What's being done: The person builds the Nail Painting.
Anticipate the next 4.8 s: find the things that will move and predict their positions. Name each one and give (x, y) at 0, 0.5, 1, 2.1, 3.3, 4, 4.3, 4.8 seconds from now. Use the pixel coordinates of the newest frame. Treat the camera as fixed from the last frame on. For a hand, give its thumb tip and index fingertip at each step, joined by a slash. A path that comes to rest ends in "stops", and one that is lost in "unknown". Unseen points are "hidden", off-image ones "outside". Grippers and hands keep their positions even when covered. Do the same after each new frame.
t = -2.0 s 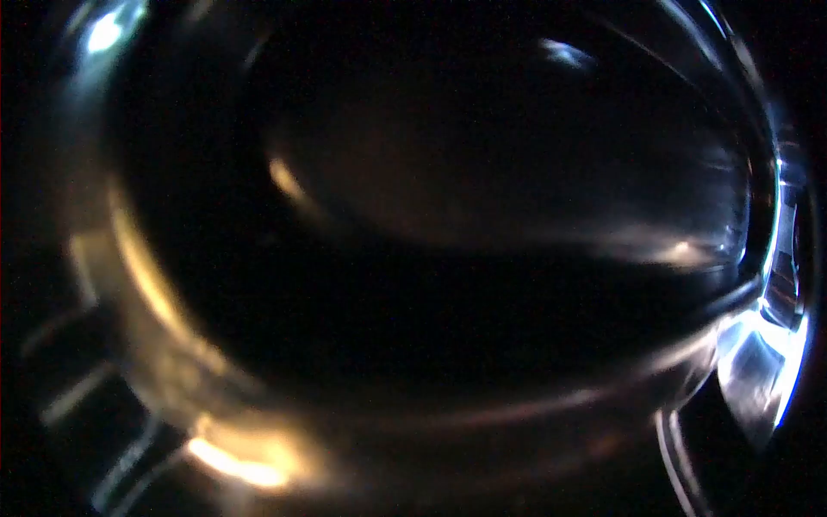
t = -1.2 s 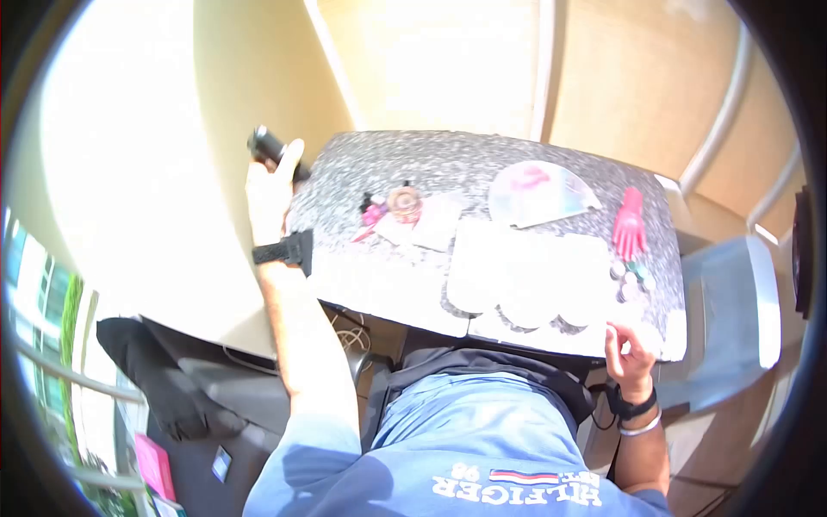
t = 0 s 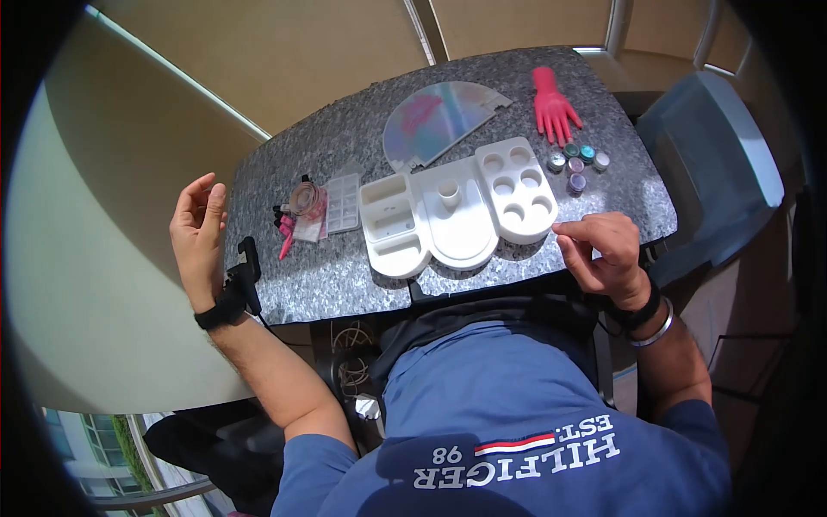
white nail station base: (457, 212) (457, 212) (446, 212) (389, 199) (366, 253) stops
semicircular holographic panel: (437, 120) (437, 120) (437, 120) (437, 120) (400, 121) (262, 82) (286, 115) (343, 164)
left hand: (221, 185)/(216, 177) (437, 227)/(430, 181) (459, 253)/(451, 207) (407, 232)/(392, 195) (320, 247)/(306, 203) (303, 234)/(274, 194) (290, 248)/(294, 200) (315, 251)/(306, 241)
right hand: (558, 235)/(557, 231) (552, 228)/(550, 224) (531, 230)/(535, 208) (445, 253)/(432, 236) (417, 162)/(383, 155) (309, 34)/(266, 3) (406, 41)/outside (371, 151)/(321, 91)

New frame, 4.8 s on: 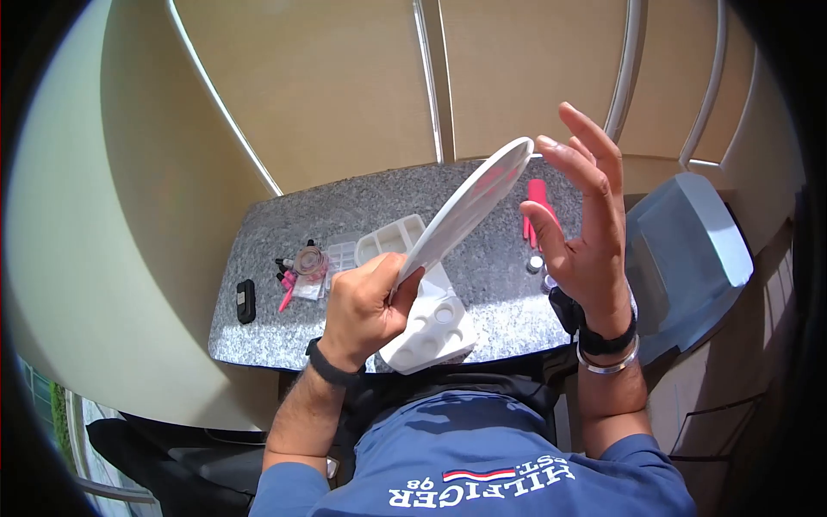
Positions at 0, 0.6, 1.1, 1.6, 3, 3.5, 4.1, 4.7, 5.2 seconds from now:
white nail station base: (419, 297) (416, 287) (411, 267) (391, 277) stops
semicircular holographic panel: (468, 207) (531, 213) (530, 220) (481, 269) (446, 288) (442, 294) (445, 300) (436, 299) (436, 300)
left hand: (419, 275)/(415, 264) (472, 345)/(451, 265) (411, 349)/(447, 293) (396, 352)/(390, 279) (399, 348)/(396, 341) (393, 352)/(394, 338) (394, 356)/(394, 343) stops
right hand: (523, 200)/(537, 151) (588, 185)/(594, 185) (576, 191)/(579, 185) (510, 230)/(502, 231) (486, 228)/(481, 223) (493, 236)/(483, 231) (499, 242)/(492, 240) (485, 239)/(479, 234) (484, 237)/(482, 234)

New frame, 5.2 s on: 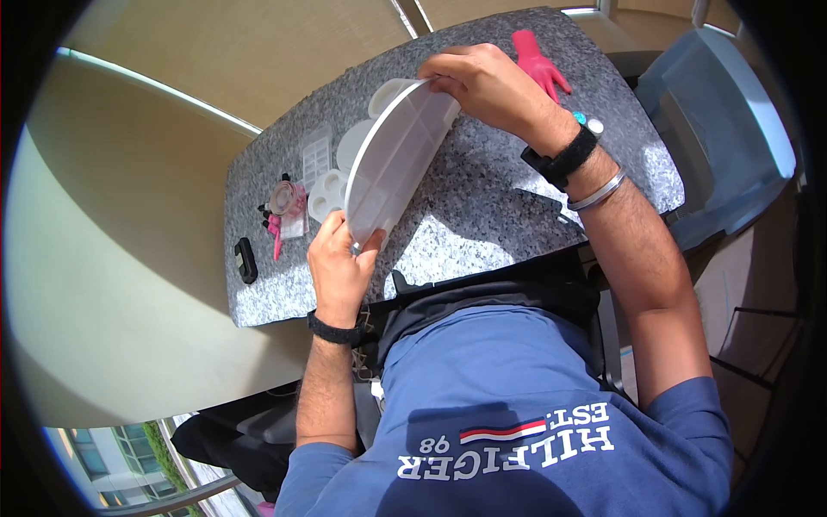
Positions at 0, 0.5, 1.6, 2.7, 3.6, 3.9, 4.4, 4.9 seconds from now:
white nail station base: (355, 155) (355, 155) (355, 155) (362, 165) (431, 176) (430, 174) (413, 180) (417, 182)
semicircular holographic panel: (395, 158) (400, 154) (406, 148) (416, 155) (427, 89) (423, 92) (393, 103) (396, 103)
left hand: (378, 235)/(367, 220) (379, 236)/(369, 220) (381, 225)/(374, 219) (404, 245)/(385, 227) (375, 251)/(359, 223) (371, 256)/(355, 233) (334, 244)/(324, 230) (284, 206)/(274, 194)
right hand: (432, 77)/(429, 76) (446, 76)/(436, 75) (443, 70)/(433, 74) (374, 152)/(386, 84) (449, 186)/(447, 135) (461, 202)/(459, 151) (470, 238)/(452, 193) (467, 237)/(465, 226)

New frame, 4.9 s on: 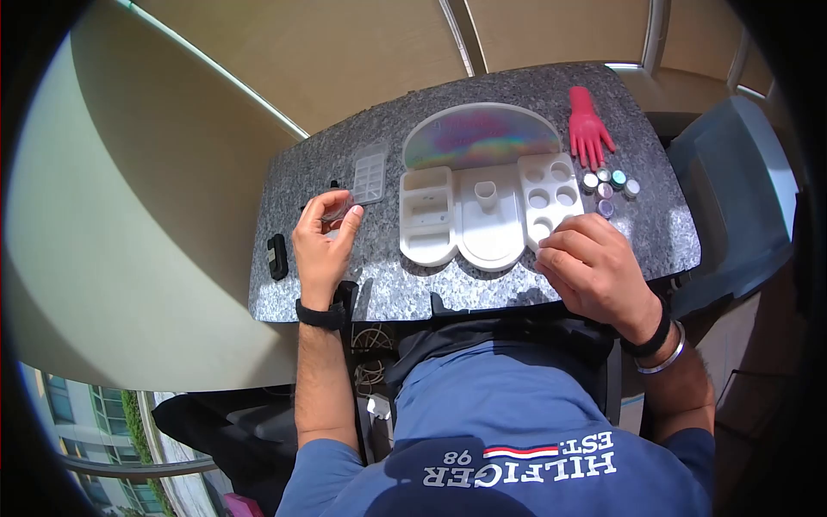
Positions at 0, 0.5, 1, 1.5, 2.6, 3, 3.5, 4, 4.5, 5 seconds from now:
clear compartment box: (370, 173) (370, 173) (383, 173) (392, 144) (421, 162) stops
small clear plastic packet: (342, 231) (342, 231) (342, 231) (342, 231) (342, 231) (342, 232) (340, 218) (385, 200) (418, 165) (426, 170)
left hand: (361, 209)/(350, 196) (386, 181)/(371, 173) (392, 199)/(374, 186) (410, 154)/(354, 126) (333, 201)/(318, 203) (349, 234)/(329, 232) (356, 234)/(321, 223) (378, 209)/(370, 203) (392, 166)/(387, 163) (405, 167)/(404, 155)
right hand: (545, 269)/(548, 259) (545, 291)/(547, 283) (545, 291)/(548, 285) (541, 292)/(542, 285) (537, 288)/(538, 280) (534, 289)/(533, 281) (536, 288)/(536, 282) (536, 288)/(538, 281) stops

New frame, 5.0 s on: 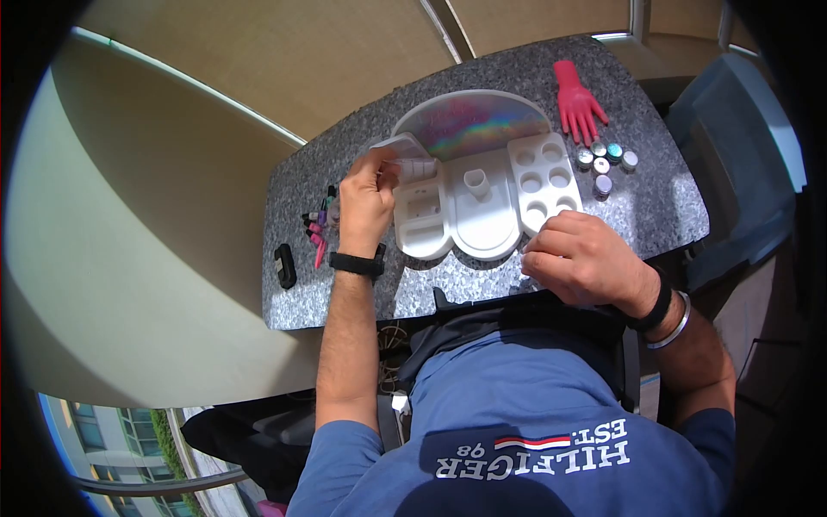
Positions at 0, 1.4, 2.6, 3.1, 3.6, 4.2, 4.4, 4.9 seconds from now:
nail sticker sheet: hidden (358, 233) (377, 176) (395, 152) (399, 154) (403, 155) (404, 164) (404, 164)
left hand: (394, 166)/(391, 154) (363, 234)/(338, 230) (342, 198)/(343, 195) (349, 161)/(358, 154) (354, 158)/(364, 148) (364, 164)/(378, 148) (344, 167)/(354, 154) (347, 196)/(343, 180)

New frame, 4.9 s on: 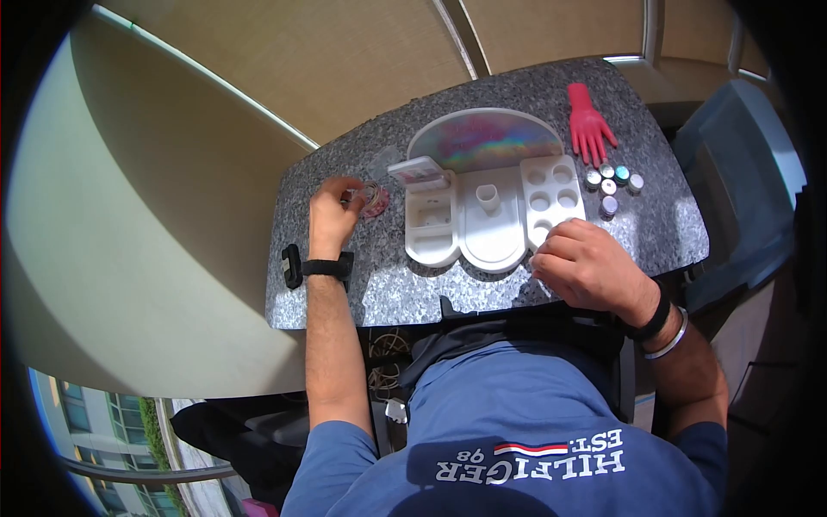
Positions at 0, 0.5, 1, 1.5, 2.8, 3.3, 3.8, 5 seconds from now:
left hand: (361, 201)/(358, 185) (359, 202)/(361, 192) (387, 206)/(379, 180) (376, 200)/(362, 176) (384, 221)/(384, 184) (392, 213)/(378, 187) (397, 218)/(376, 188) (386, 196)/(383, 187)

